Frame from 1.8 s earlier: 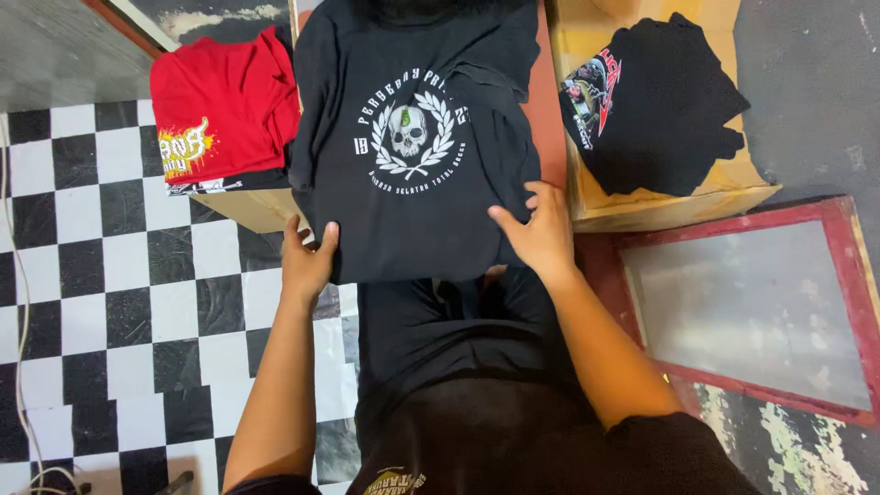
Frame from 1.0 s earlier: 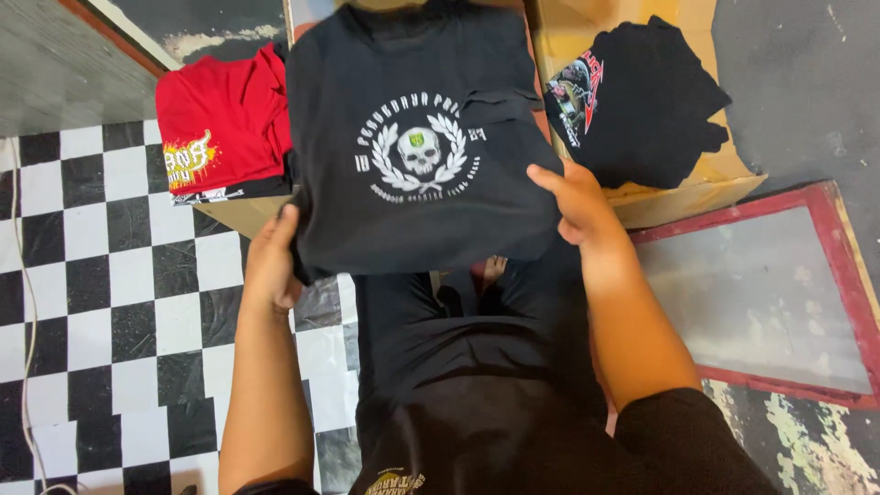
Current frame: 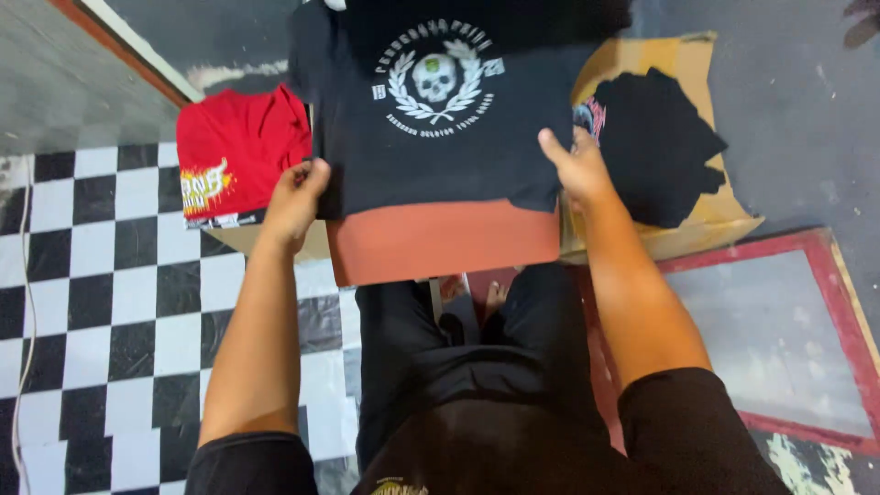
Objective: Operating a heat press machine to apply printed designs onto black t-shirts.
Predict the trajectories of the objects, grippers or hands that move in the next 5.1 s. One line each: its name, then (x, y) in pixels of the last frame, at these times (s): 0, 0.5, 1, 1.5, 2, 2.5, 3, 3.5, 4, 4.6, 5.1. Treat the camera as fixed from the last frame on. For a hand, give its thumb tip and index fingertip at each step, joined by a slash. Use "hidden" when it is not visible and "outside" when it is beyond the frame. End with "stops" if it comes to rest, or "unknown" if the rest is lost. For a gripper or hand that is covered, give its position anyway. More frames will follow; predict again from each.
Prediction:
black t-shirt with white skull and laurel print: (437, 103) (433, 107) (440, 118) (440, 139) (438, 145) (430, 150) (434, 153) (436, 130) (434, 86) (437, 80) (443, 68)
left hand: (319, 162)/(312, 163) (316, 176)/(308, 171) (311, 201)/(312, 197) (309, 222)/(291, 184) (325, 260)/(315, 243) (327, 271)/(311, 262) (335, 266)/(305, 240) (367, 267)/(325, 217) (362, 205)/(321, 163) (362, 198)/(320, 160) (369, 194)/(325, 142)
right hand: (545, 131)/(565, 116) (579, 139)/(585, 138) (582, 169)/(585, 151) (579, 195)/(583, 168) (566, 242)/(560, 233) (554, 265)/(555, 259) (554, 254)/(575, 213) (534, 247)/(553, 201) (539, 184)/(553, 150) (536, 179)/(550, 144) (529, 184)/(549, 135)

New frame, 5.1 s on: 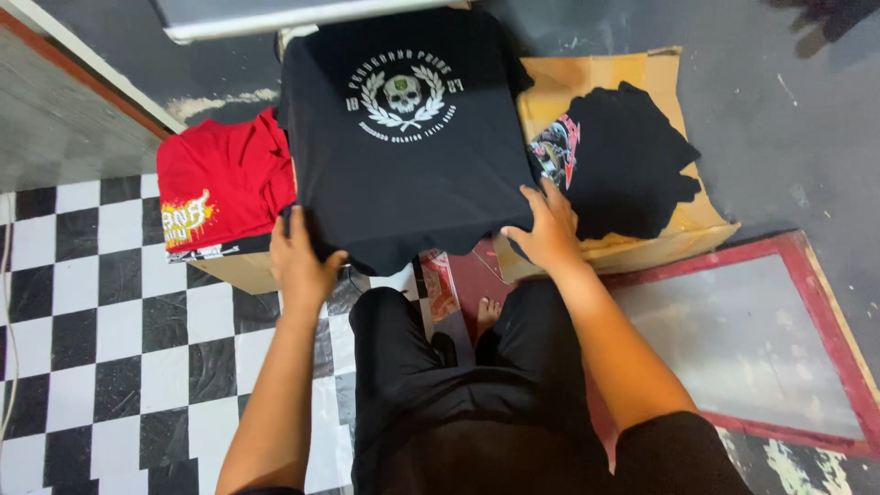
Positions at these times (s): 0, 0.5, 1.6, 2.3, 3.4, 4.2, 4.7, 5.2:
black t-shirt with white skull and laurel print: (407, 135) (414, 132) outside stops
black heat press lid with lever handle: (303, 14) (303, 14) (303, 14) (414, 47) (411, 76) (431, 161) (432, 155) (433, 152)
left hand: (344, 254)/(296, 208) (383, 230)/(367, 200) outside outside (414, 60)/(419, 19) (436, 254)/(436, 244) stops
right hand: (504, 233)/(520, 185) (471, 224)/(492, 185) (457, 10)/outside outside (497, 55)/outside (467, 236)/(457, 233) stops

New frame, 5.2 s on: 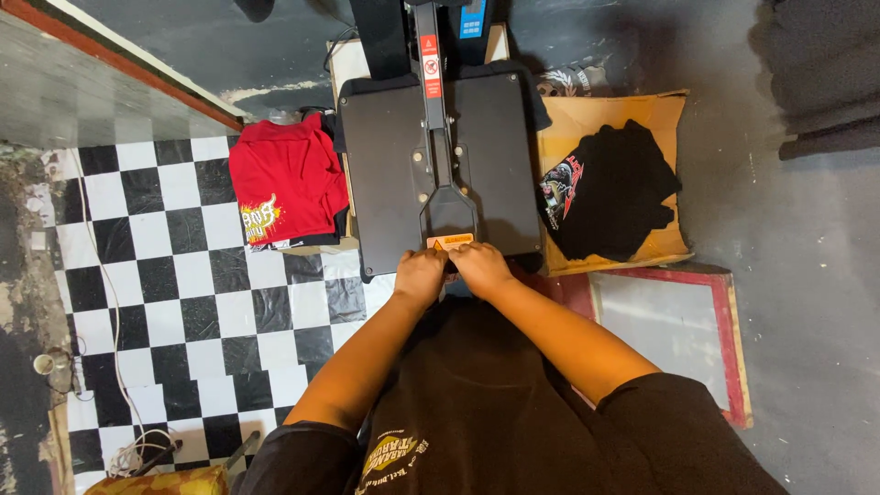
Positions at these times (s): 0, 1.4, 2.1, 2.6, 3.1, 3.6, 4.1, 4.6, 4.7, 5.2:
black t-shirt with white skull and laurel print: (427, 263) (427, 263) (427, 263) (427, 263) (427, 263) (427, 263) (406, 216) (407, 203) (407, 200) (420, 239)
black heat press lid with lever handle: (440, 172) (434, 160) (420, 150) (418, 128) (395, 109) (395, 109) hidden hidden hidden hidden
left hand: (436, 270)/(441, 263) (440, 272)/(441, 248) (397, 101)/(364, 65) (391, 15)/outside (345, 164)/(307, 119) (412, 245)/(408, 235) (358, 257)/(340, 233) (336, 242)/(321, 242) (335, 241)/(320, 245) (348, 319)/(336, 321)
right hand: (466, 265)/(458, 259) (463, 269)/(467, 256) (436, 89)/(440, 39) (435, 1)/outside (463, 138)/(482, 87) (419, 243)/(413, 229) (501, 235)/(520, 212) (504, 223)/(521, 215) (503, 225)/(520, 217) (517, 297)/(532, 289)

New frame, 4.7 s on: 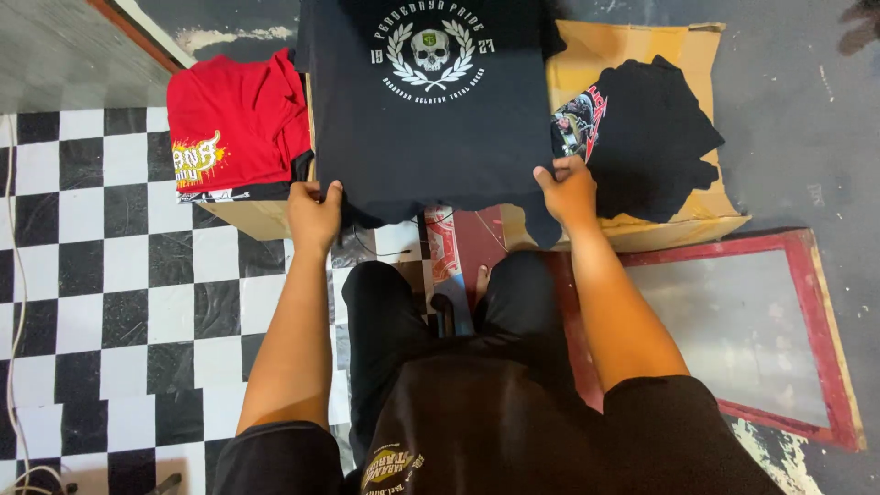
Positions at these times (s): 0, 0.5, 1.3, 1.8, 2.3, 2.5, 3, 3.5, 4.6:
black t-shirt with white skull and laurel print: (432, 99) (444, 160) (438, 163) (438, 163) (438, 163) (438, 163) (438, 163) (438, 163) (442, 169)
left hand: (335, 182)/(316, 188) (346, 272)/(329, 278) (431, 202)/(412, 160) (429, 203)/(411, 164) (430, 202)/(406, 162) (430, 201)/(407, 162) (429, 202)/(412, 173) (429, 204)/(411, 164) (374, 296)/(336, 259)
right hand: (537, 171)/(556, 165) (553, 261)/(570, 253) (481, 207)/(492, 168) (457, 201)/(467, 162) (461, 201)/(472, 173) (460, 202)/(466, 177) (459, 204)/(461, 177) (437, 164)/(455, 128) (523, 280)/(552, 232)

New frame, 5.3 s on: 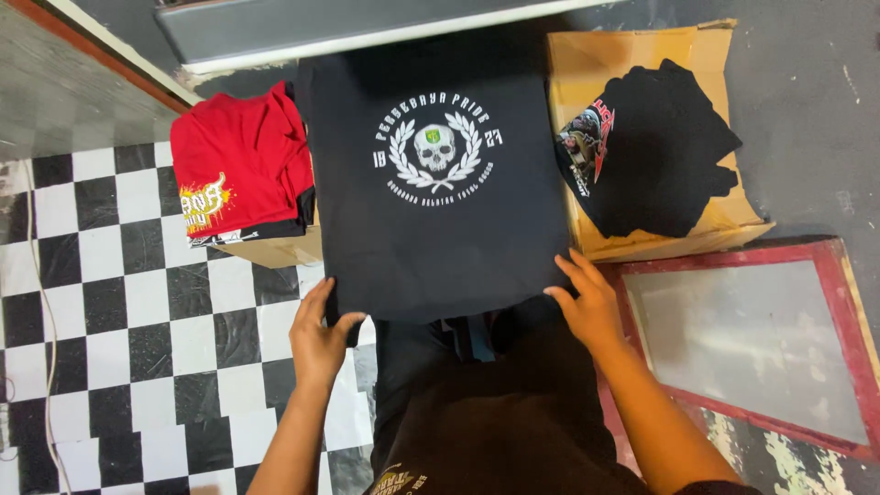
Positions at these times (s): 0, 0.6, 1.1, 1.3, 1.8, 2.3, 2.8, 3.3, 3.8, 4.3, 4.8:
black t-shirt with white skull and laurel print: (437, 176) (424, 125) (421, 132) (423, 148) (415, 162) (408, 165) (407, 125) (413, 9) stops
black heat press lid with lever handle: (371, 25) (371, 25) (371, 25) (371, 25) (371, 25) (371, 25) (371, 25) (371, 25) (371, 25) (371, 25) (435, 64)
left hand: (363, 314)/(329, 279) (357, 248)/(322, 213) (343, 257)/(306, 227) (333, 258)/(294, 224) (266, 208)/(253, 189) (260, 204)/(247, 184) (322, 217)/(313, 203) (404, 167)/(389, 131) (414, 119)/(398, 74) outside outside
right hand: (548, 290)/(559, 258) (535, 220)/(547, 184) (535, 231)/(543, 210) (561, 230)/(576, 202) (595, 177)/(609, 157) (600, 174)/(616, 158) (532, 191)/(539, 170) (445, 163)/(447, 129) (469, 105)/(465, 71) outside outside

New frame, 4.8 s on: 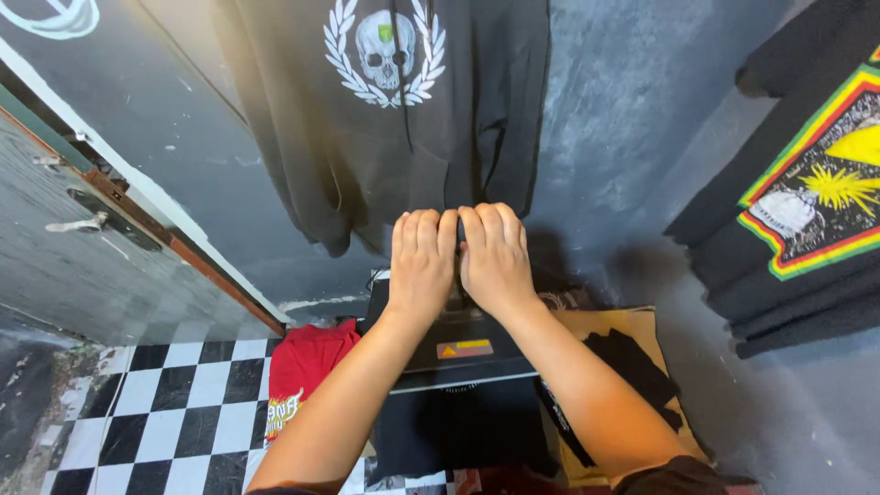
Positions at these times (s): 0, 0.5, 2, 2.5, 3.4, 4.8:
black heat press lid with lever handle: (459, 316) (454, 319) (456, 351) (456, 352) (456, 354) (460, 347)
left hand: (461, 245)/(450, 209) (457, 248)/(446, 214) (447, 444)/(449, 441) (447, 446)/(452, 441) (446, 455)/(454, 434) (461, 348)/(456, 322)
right hand: (466, 245)/(464, 207) (463, 245)/(459, 214) (471, 439)/(468, 435) (472, 440)/(468, 435) (473, 448)/(465, 434) (488, 347)/(489, 319)

